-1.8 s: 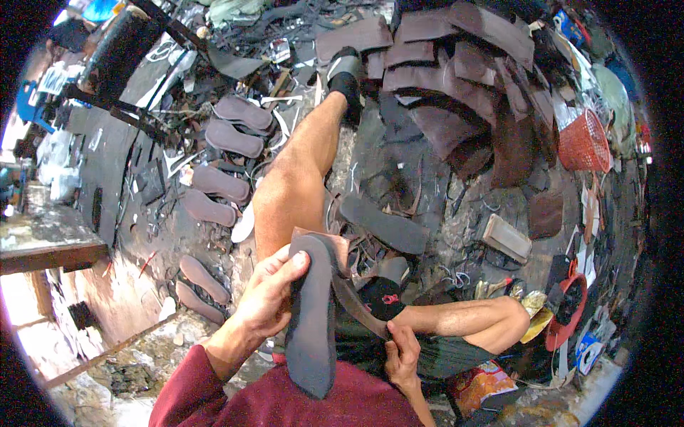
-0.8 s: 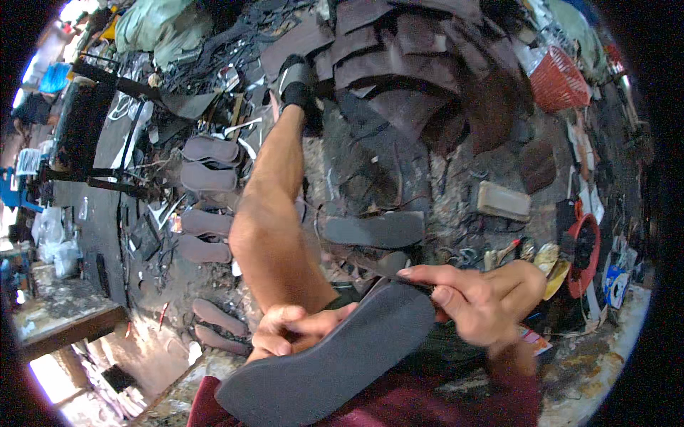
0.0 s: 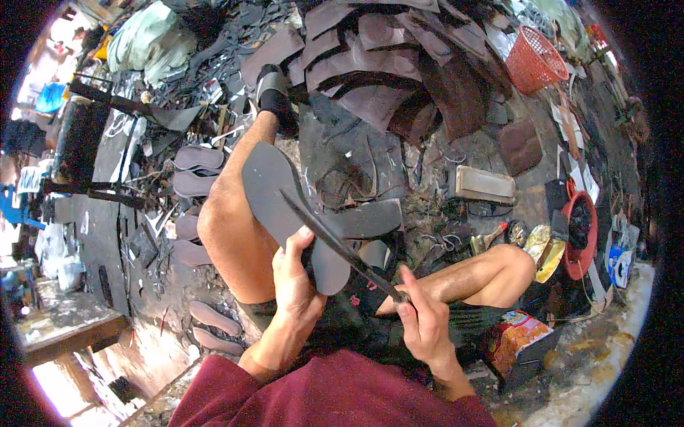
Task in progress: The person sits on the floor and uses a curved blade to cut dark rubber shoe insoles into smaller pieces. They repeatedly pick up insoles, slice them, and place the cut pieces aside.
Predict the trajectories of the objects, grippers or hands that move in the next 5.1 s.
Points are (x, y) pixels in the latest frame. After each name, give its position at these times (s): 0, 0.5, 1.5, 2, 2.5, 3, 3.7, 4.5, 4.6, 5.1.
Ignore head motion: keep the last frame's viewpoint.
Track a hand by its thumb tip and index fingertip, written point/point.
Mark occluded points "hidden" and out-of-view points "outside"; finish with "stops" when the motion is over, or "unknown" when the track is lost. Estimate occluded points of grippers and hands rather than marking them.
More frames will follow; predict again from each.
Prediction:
long curved knife: (340, 248) (492, 147) (519, 201) (374, 290) (347, 320) (245, 226) (327, 126) (308, 244) (301, 236) (257, 136)
grey and brown rubber insole: (294, 217) (162, 258) (194, 253) stops
grey and brown rubber insole: (361, 221) (361, 221) (354, 186) (288, 322) (290, 313) (275, 303) (232, 213) (289, 223) (292, 226) (300, 248)
left hand: (301, 232)/(317, 225) (198, 264)/(169, 268) (267, 233)/(246, 197) (264, 254)/(280, 247) (261, 254)/(274, 249) (273, 264)/(281, 253) (271, 268)/(275, 211) (312, 260)/(317, 239) (314, 273)/(317, 245) (327, 319)/(313, 257)
right hand: (395, 302)/(397, 270) (477, 172)/(475, 178) (460, 243)/(473, 227) (418, 324)/(413, 306) (391, 331)/(380, 315) (329, 255)/(313, 234) (390, 241)/(381, 211) (395, 297)/(389, 272) (375, 284)/(366, 259) (326, 202)/(313, 170)

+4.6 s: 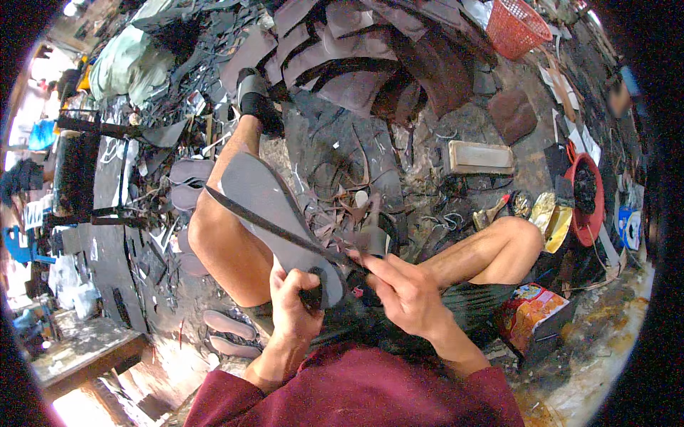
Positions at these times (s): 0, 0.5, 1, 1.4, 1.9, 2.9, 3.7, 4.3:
long curved knife: (291, 236) (233, 144) (331, 277) (249, 274) (394, 115) (273, 217) (485, 143) (480, 126)
grey and brown rubber insole: (282, 227) (294, 248) (288, 309) (295, 315) (283, 211) (282, 231) (419, 210) (181, 251)
left hand: (307, 272)/(308, 243) (327, 316)/(308, 255) (262, 276)/(276, 264) (298, 295)/(302, 273) (249, 220)/(279, 193) (269, 225)/(287, 225) (293, 220)/(292, 189) (168, 258)/(159, 267)
right hand: (372, 276)/(360, 252) (310, 199)/(292, 169) (390, 297)/(373, 279) (336, 267)/(302, 230) (426, 273)/(427, 228) (360, 249)/(352, 228) (437, 230)/(440, 197) (458, 173)/(452, 163)

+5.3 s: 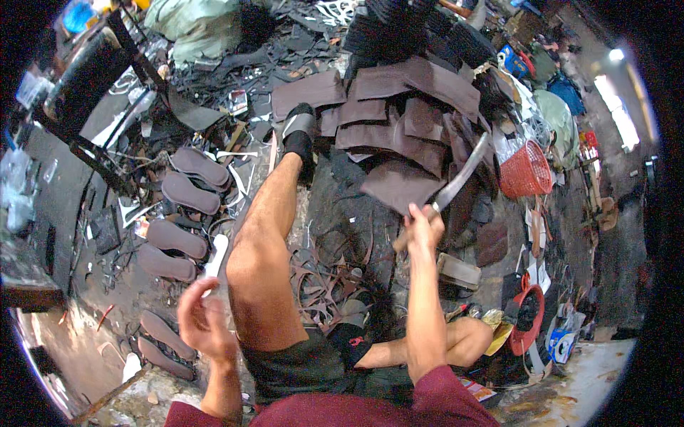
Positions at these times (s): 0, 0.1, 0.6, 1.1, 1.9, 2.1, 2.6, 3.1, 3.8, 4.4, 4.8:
long curved knife: (451, 188) (482, 222) (475, 289) (370, 349) (338, 205) (333, 236) (315, 339) (309, 289) (331, 322) (349, 347) (327, 361)
rubber insole with white writing: (409, 176) (410, 223) (339, 260) (314, 274) (332, 279) (324, 284) (297, 362) (300, 355) (320, 352) (296, 368) (299, 362)
rubber insole with brown backing: (392, 195) (370, 215) (368, 226) (346, 230) (369, 264) (367, 264) (350, 340) (357, 342) (386, 277) stops
left hand: (215, 299)/(201, 282) (283, 310)/(279, 284) (346, 263)/(328, 243) (316, 266)/(299, 247) (342, 291)/(321, 268) (338, 306)/(314, 276) (279, 314)/(288, 301) (287, 313)/(293, 302) (311, 320)/(305, 303) (287, 306)/(294, 288) (279, 304)/(284, 286)
right hand: (412, 207)/(423, 213) (432, 250)/(442, 255) (441, 353)/(446, 332) (391, 383)/(397, 369) (350, 294)/(353, 276) (354, 284)/(357, 264) (365, 381)/(370, 361) (348, 366)/(358, 341) (336, 315)/(362, 270) (390, 371)/(390, 356) (363, 380)/(363, 366)

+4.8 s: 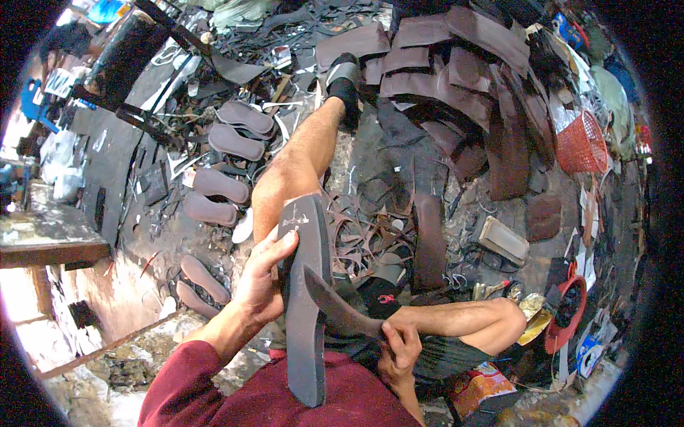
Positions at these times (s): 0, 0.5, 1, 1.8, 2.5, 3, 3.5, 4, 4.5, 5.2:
long curved knife: (347, 312) (297, 198) (280, 216) (427, 249) (342, 160) (353, 293) (306, 245) (408, 188) (366, 270) (364, 256)
rubber insole with white writing: (306, 299) (308, 284) (302, 272) (396, 210) (353, 235) (311, 298) (320, 298) (326, 238) (360, 220) (360, 221)
left hand: (291, 231)/(305, 218) (305, 239)/(312, 224) (311, 264)/(318, 238) (390, 237)/(374, 203) (355, 296)/(340, 247) (301, 236)/(316, 233) (340, 272)/(342, 264) (346, 280)/(342, 222) (341, 242)/(353, 236) (346, 254)/(353, 232)
right hand: (380, 341)/(382, 324) (369, 272)/(366, 242) (371, 232)/(351, 203) (436, 325)/(449, 297) (375, 218)/(378, 189) (382, 326)/(384, 308) (394, 259)/(380, 224) (441, 298)/(444, 262) (419, 330)/(427, 302) (414, 320)/(418, 290)

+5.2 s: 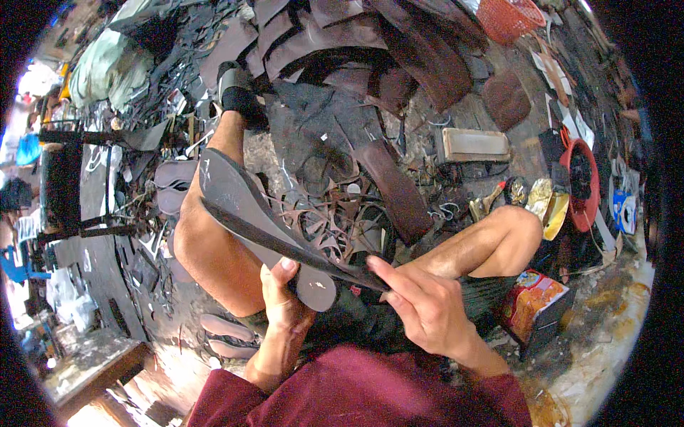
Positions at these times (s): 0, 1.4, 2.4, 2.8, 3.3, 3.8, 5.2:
long curved knife: (299, 254) (546, 180) (571, 188) (520, 104) (499, 102) (481, 101) (392, 157)
rubber insole with white writing: (265, 227) (380, 257) (415, 226) (202, 231) (223, 325) (213, 335) (213, 335)
rubber insole with brown backing: (393, 191) (393, 191) (393, 191) (392, 190) (391, 189) (389, 187) (256, 278)
left hand: (283, 261)/(290, 231) (353, 234)/(351, 228) (376, 274)/(364, 233) (271, 303)/(210, 282) (246, 317)/(231, 325) (240, 273)/(212, 249) (233, 302)/(182, 288)
right hand: (391, 292)/(378, 260) (427, 236)/(430, 208) (464, 188)/(465, 169) (451, 160)/(429, 135) (403, 182)/(408, 161) (411, 202)/(441, 188) (297, 296)/(272, 269)

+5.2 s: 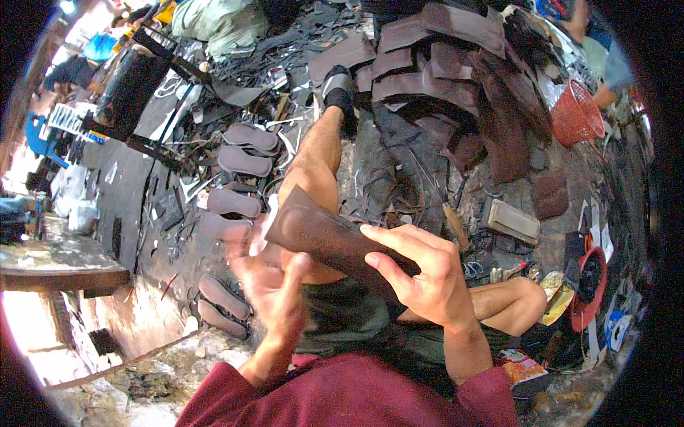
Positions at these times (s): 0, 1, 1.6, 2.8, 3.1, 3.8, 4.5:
long curved knife: (449, 209) (449, 209) (449, 209) (449, 209) (451, 207) (456, 202) (383, 301)
rubber insole with brown backing: (337, 243) (334, 244) (342, 251) (388, 287) (422, 207) (332, 273) (319, 296)
left hand: (306, 256)/(260, 224) (317, 261)/(312, 252) (319, 254)/(320, 242) (376, 290)/(374, 276) (379, 255)/(374, 247) (308, 211)/(310, 196) (305, 231)/(322, 232)
right hand: (373, 268)/(370, 236) (346, 254)/(335, 246) (334, 247)/(337, 242) (412, 292)/(412, 278) (451, 241)/(466, 224) (462, 207)/(468, 198) (430, 332)/(429, 310)

